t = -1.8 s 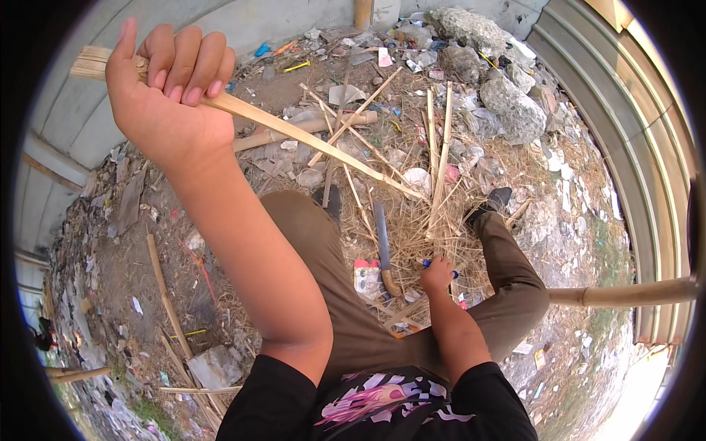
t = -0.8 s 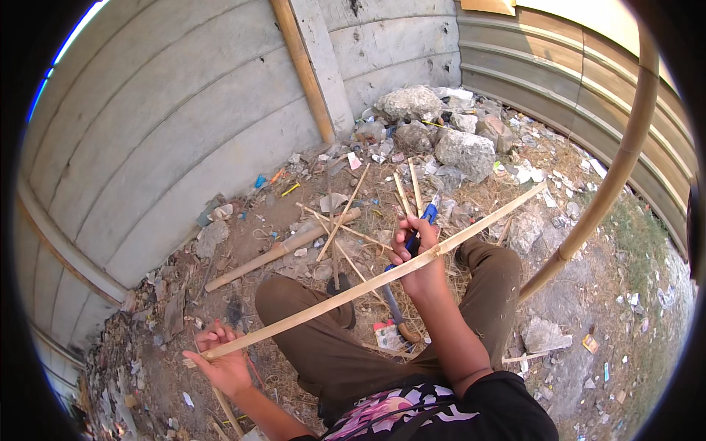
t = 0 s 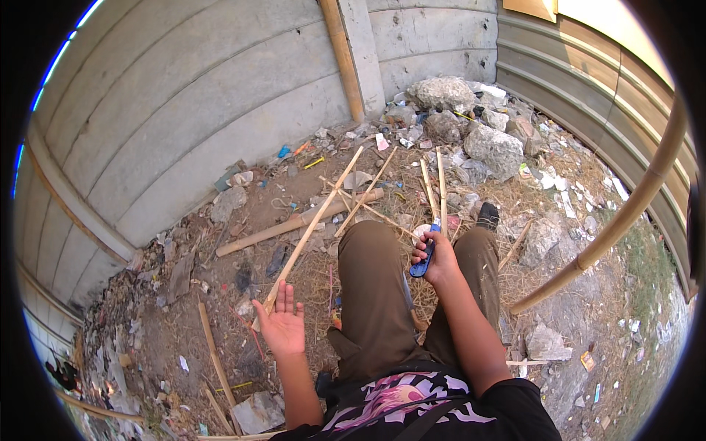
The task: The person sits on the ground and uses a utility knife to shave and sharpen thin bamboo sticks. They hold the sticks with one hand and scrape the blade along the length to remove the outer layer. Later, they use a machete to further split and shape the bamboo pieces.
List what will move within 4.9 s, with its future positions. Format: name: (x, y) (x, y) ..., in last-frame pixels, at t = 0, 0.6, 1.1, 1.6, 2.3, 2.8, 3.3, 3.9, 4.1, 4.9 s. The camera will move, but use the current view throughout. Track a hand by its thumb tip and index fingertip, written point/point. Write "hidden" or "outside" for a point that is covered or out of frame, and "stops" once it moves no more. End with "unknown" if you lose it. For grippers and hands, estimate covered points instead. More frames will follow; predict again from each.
pale thin bamboo strip: (310, 232) (333, 196) (350, 198) stops
blue utility knife: (426, 248) (419, 256) (440, 250) (457, 237) (466, 292) (493, 287) (481, 310) (474, 287) (476, 243) (408, 308)
long bamboo strip with node: (418, 308) (418, 308) (418, 308) (418, 308) (418, 308) (418, 308) (418, 308) (418, 308) (418, 308) (410, 287)
left hand: (251, 302)/(274, 286) (312, 269)/(324, 264) (255, 243)/(253, 240) (327, 154)/(329, 153) (356, 153)/(358, 155) (343, 150)/(347, 152) (343, 153)/(346, 155) (346, 149)/(350, 152) (347, 153)/(349, 157) (321, 149)/(323, 151)
right hand: (426, 233)/(425, 239) (418, 241)/(418, 247) (438, 233)/(439, 240) (448, 241)/(448, 248) (466, 301)/(467, 304) (484, 293)/(483, 295) (477, 318)/(482, 321) (478, 293)/(481, 293) (476, 249)/(479, 250) (422, 310)/(422, 307)

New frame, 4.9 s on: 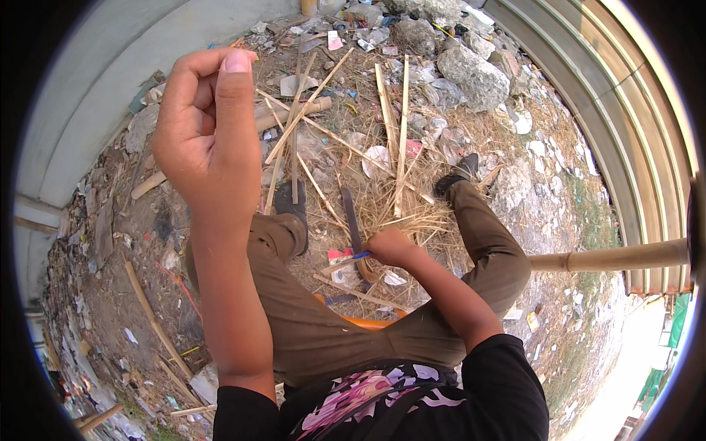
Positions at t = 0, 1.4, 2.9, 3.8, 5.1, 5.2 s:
blue utility knife: (360, 256) (319, 226) hidden (444, 182) stops
long bamboo strip with node: (370, 249) (118, 405) (541, 73) (257, 61) (531, 373) (538, 376)
left hand: (239, 59)/(246, 64) (203, 84)/(217, 89) (510, 126)/(506, 120) (209, 10)/(246, 12) (390, 167)/(402, 138) (395, 168)/(405, 139)
right hand: (376, 261)/(376, 255) (301, 237)/(293, 213) unknown

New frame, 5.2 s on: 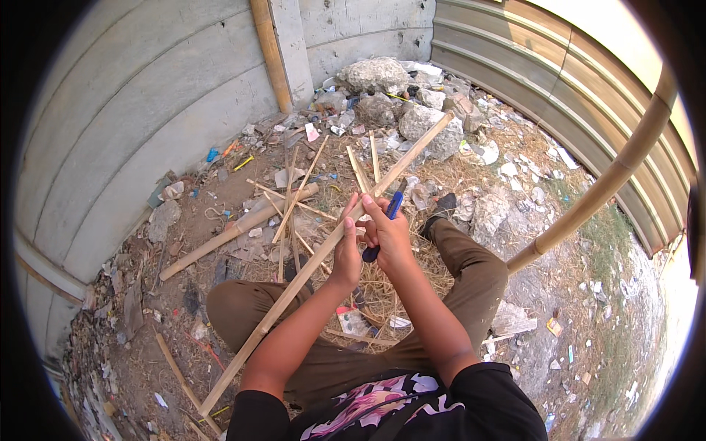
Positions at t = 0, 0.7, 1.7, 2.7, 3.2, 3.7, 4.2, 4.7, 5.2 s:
blue utility knife: (389, 215) (417, 146) (370, 194) (366, 233) (420, 170) (374, 202) (396, 196) (389, 216) (435, 179)
long bamboo strip with node: (336, 235) (350, 223) (339, 184) (349, 224) (388, 225) (352, 222) (368, 223) (371, 220) (403, 209)
left hand: (348, 216)/(357, 197) (328, 291)/(315, 261) (337, 202)/(346, 214) (346, 251)/(351, 267) (373, 272)/(377, 288) (345, 263)/(352, 283) (351, 268)/(365, 280) (360, 268)/(365, 279) (371, 267)/(382, 292)
right hand: (373, 196)/(365, 204) (388, 138)/(391, 148) (363, 199)/(375, 201) (358, 241)/(378, 231) (412, 176)/(424, 185) (371, 206)/(388, 207) (393, 198)/(392, 212) (365, 216)/(368, 225) (422, 176)/(408, 185)

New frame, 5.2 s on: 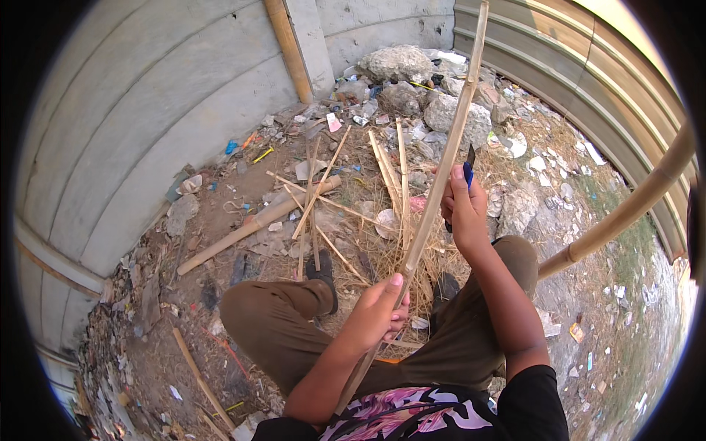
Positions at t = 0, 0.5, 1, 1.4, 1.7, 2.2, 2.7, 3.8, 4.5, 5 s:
blue utility knife: (467, 176) (384, 248) (399, 225) (393, 242) (402, 197) (405, 231) (395, 145) (426, 79) (427, 189) (411, 218)
long bamboo strip with node: (431, 209) (367, 217) (382, 217) (377, 211) (383, 206) (390, 199) (374, 186) (402, 175) (398, 158) (395, 145)
left hand: (395, 274)/(406, 301) (358, 265)/(372, 285) (370, 272)/(383, 297) (367, 273)/(381, 299) (377, 277)/(389, 303) (374, 279)/(387, 306) (369, 280)/(383, 306) (379, 289)/(391, 313) unknown
right hand: (453, 173)/(437, 182) (379, 259)/(393, 246) (391, 237)/(410, 231) (385, 253)/(407, 238) (400, 200)/(417, 198) (393, 241)/(414, 224) (396, 143)/(416, 147) (419, 95)/(437, 102) (418, 196)/(438, 186) (401, 228)/(426, 207)

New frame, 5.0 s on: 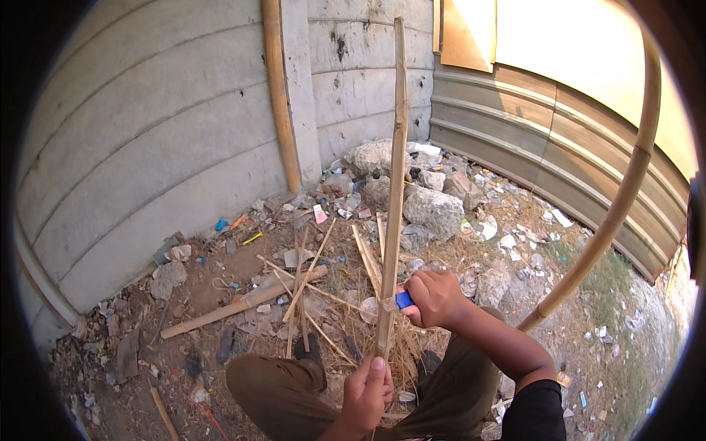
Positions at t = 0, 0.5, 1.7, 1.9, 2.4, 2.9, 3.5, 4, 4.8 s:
blue utility knife: (405, 299) (444, 172) (388, 320) (454, 190) (400, 355) (404, 322) (485, 163) (435, 332) (411, 397)
long bamboo strip with node: (393, 243) (418, 246) (366, 255) (427, 258) (403, 257) (395, 256) (451, 264) (388, 323) (428, 338)
left hand: (379, 358)/(389, 379) (390, 360)/(397, 381) (361, 357)/(375, 380) (393, 369)/(399, 388) (384, 364)/(393, 379) (380, 361)/(392, 375) (407, 370)/(407, 387) (363, 378)/(364, 399) (389, 413)/(391, 428)
right hand: (398, 307)/(416, 290) (435, 184)/(447, 190) (383, 321)/(406, 303) (441, 206)/(449, 215) (393, 362)/(414, 346) (396, 334)/(422, 311) (468, 180)/(469, 195) (438, 340)/(439, 345) (411, 408)/(430, 404)

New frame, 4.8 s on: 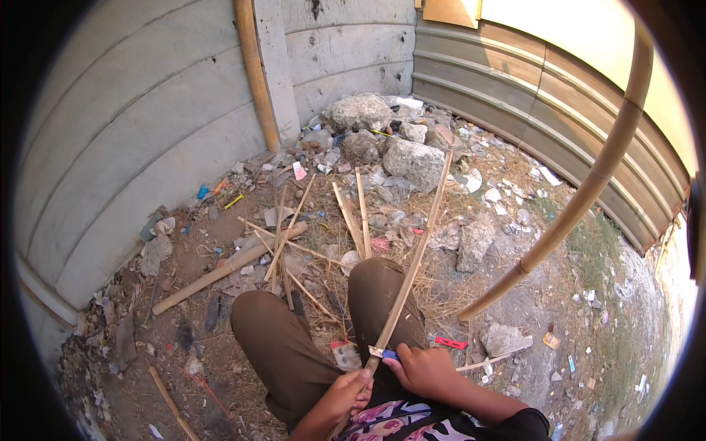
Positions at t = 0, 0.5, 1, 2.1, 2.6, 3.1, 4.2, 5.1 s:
blue utility knife: (388, 355) (387, 360) (398, 323) (393, 307) (396, 311) (426, 288) (437, 305) (414, 308)
long bamboo strip with node: (404, 292) (400, 295) (395, 291) (387, 287) (389, 291) (397, 295) stops
left hand: (367, 372)/(370, 389) (366, 370)/(367, 388) (363, 365)/(366, 385) (360, 358)/(364, 378) (359, 363)/(365, 381) (364, 367)/(367, 386) (370, 373)/(372, 393) (371, 370)/(372, 391)
right hand: (388, 367)/(408, 363) (385, 370)/(409, 363) (392, 335)/(416, 331) (389, 316)/(412, 309) (396, 319)/(409, 310) (422, 296)/(424, 305) (432, 311)/(434, 323) (410, 308)/(424, 318)

